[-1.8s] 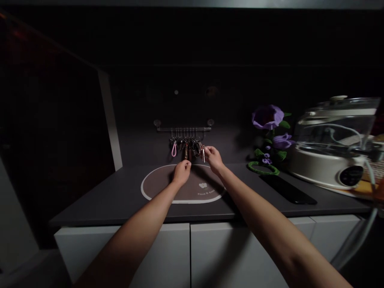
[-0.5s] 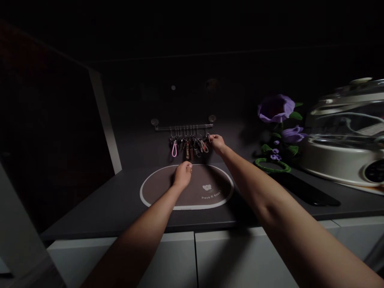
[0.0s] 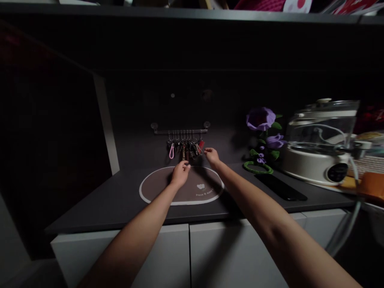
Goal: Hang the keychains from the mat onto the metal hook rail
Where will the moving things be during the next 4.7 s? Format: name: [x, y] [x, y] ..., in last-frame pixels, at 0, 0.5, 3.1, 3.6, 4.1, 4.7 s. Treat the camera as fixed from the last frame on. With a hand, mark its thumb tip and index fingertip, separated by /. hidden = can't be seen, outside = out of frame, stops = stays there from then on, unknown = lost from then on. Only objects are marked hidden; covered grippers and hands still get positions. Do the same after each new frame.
pink loop keychain: [172, 151] [172, 151] [182, 134] [178, 147] [154, 182] [152, 182]
brown leather strap keychain: [184, 152] [184, 152] hidden [181, 154] [170, 184] hidden
left hand: [189, 166]/[189, 162] [184, 176]/[170, 150] [178, 129]/[183, 126] [174, 140]/[178, 138] [162, 173]/[163, 169] [168, 155]/[164, 161]
right hand: [202, 152]/[203, 150] [196, 175]/[205, 151] [197, 124]/[192, 124] unknown

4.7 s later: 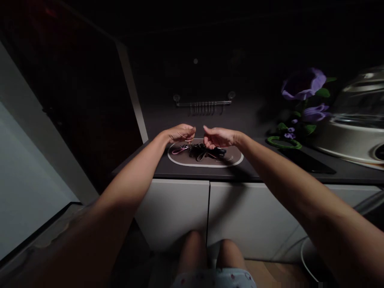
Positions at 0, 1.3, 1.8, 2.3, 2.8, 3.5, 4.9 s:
small dark key on ring: hidden hidden hidden [180, 144] [183, 142] [186, 137] [190, 118]
left hand: [194, 126]/[190, 131] [184, 132]/[186, 132] [180, 146]/[185, 146] [182, 142]/[184, 143] [186, 137]/[187, 136] [187, 133]/[187, 134] [182, 134]/[182, 139]
right hand: [203, 128]/[207, 141] [194, 134]/[193, 132] [190, 142]/[189, 142] [190, 143]/[188, 144] [188, 140]/[187, 138] [189, 135]/[189, 136] [191, 114]/[190, 115]

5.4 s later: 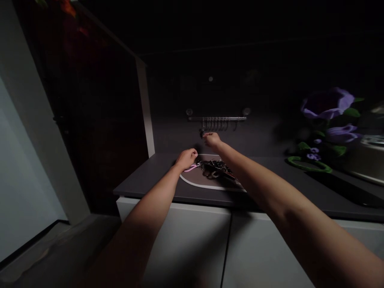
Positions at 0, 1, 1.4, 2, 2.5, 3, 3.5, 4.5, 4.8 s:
pink loop keychain: [191, 167] [191, 167] [191, 168] [193, 162] [194, 161] [198, 160] [204, 157] [202, 135] [203, 138]
left hand: [196, 155]/[198, 155] [200, 164]/[200, 165] [200, 160]/[198, 159] [198, 149]/[196, 150] [199, 147]/[196, 148] [200, 149]/[198, 149] [199, 148]/[199, 153] [200, 154]/[199, 157] [199, 153]/[198, 156]

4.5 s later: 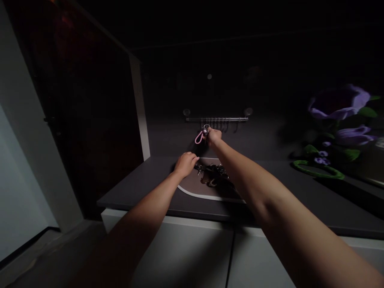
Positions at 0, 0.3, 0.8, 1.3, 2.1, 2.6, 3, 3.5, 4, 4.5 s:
black-headed keys on ring: [199, 169] [199, 169] [199, 169] [199, 169] [199, 169] [198, 167] [198, 160] [201, 160] [201, 161] [204, 161]
left hand: [198, 158]/[197, 161] [197, 157]/[196, 160] [196, 157]/[195, 160] [196, 159]/[197, 160] [196, 166]/[197, 166] [196, 161]/[196, 161] [195, 155]/[195, 155] [200, 156]/[198, 155] [201, 157]/[199, 156] [203, 159]/[201, 157]
right hand: [208, 127]/[206, 128] [208, 129]/[205, 130] [208, 134]/[207, 134] [209, 153]/[208, 152] [205, 165]/[201, 164] [204, 165]/[201, 164] [204, 161]/[201, 160] [202, 157]/[201, 157] [203, 156]/[202, 156] [205, 154]/[205, 154]

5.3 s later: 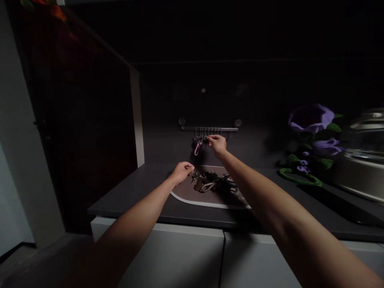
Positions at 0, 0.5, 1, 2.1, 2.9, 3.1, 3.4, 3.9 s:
black-headed keys on ring: [201, 149] [203, 140] stops

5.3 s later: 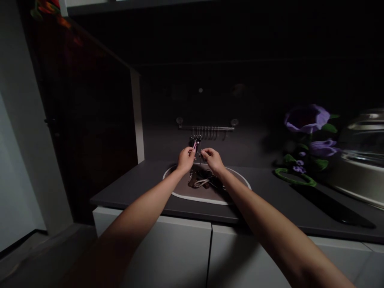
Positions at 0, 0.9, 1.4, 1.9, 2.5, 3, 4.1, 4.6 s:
silver keys on ring: [200, 156] [201, 139] [201, 143] stops
brown leather strap keychain: [193, 182] [193, 182] [193, 182] [193, 182] [193, 182] [193, 182] [187, 171] [192, 170]
left hand: [195, 151]/[196, 152] [189, 157]/[190, 160] [188, 157]/[190, 159] [187, 159]/[190, 160] [190, 169]/[193, 167] [192, 171]/[193, 172] [194, 155]/[191, 157] [193, 153]/[191, 155]
right hand: [202, 150]/[201, 153] [205, 133]/[204, 134] [205, 138]/[204, 139] unknown

